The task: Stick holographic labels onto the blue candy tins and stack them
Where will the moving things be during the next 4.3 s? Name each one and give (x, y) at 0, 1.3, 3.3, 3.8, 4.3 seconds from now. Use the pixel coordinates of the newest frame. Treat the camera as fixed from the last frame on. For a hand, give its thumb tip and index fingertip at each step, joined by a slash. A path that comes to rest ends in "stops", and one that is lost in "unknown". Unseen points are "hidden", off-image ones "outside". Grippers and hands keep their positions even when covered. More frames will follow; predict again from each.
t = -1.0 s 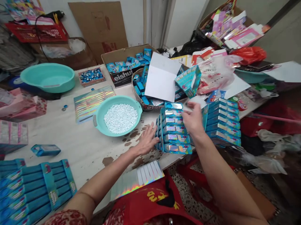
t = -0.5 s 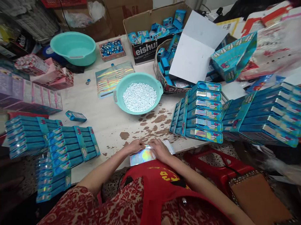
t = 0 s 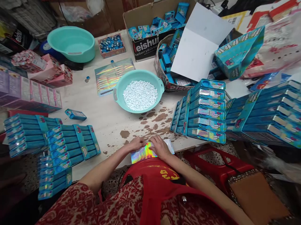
stack of blue candy tins: (206, 111) (206, 111) (213, 119) outside outside
left hand: (144, 145)/(143, 147) (175, 126)/(173, 126) unknown
right hand: (150, 147)/(148, 141) (190, 132)/(188, 128) (270, 109)/(231, 97) outside (237, 159)/(231, 158)

